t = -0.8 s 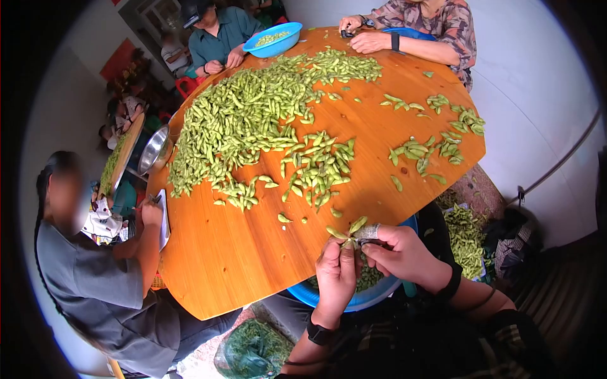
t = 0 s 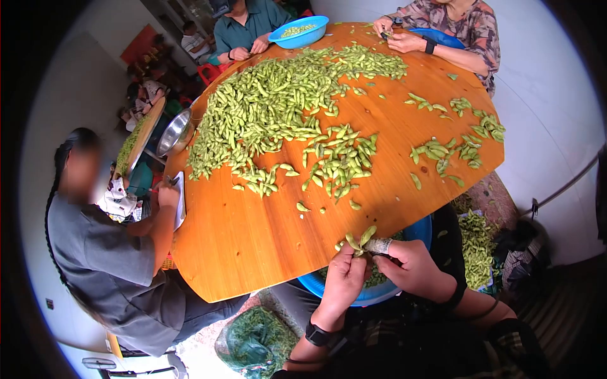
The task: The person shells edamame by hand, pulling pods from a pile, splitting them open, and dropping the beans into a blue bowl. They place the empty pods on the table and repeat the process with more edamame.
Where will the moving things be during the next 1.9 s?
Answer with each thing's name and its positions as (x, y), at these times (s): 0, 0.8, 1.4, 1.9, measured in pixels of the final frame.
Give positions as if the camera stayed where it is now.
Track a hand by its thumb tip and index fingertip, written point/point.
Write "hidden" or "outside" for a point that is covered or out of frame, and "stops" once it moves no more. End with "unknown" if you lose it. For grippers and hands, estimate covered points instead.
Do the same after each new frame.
green edamame pod: (286, 168) (291, 170) (369, 216) (378, 226)
left hand: (363, 252)/(373, 241) (284, 172)/(287, 166) (369, 229)/(365, 215) (374, 240)/(374, 231)
right hand: (377, 260)/(370, 250) (477, 220)/(478, 225) (395, 227)/(388, 231) (388, 239)/(384, 244)

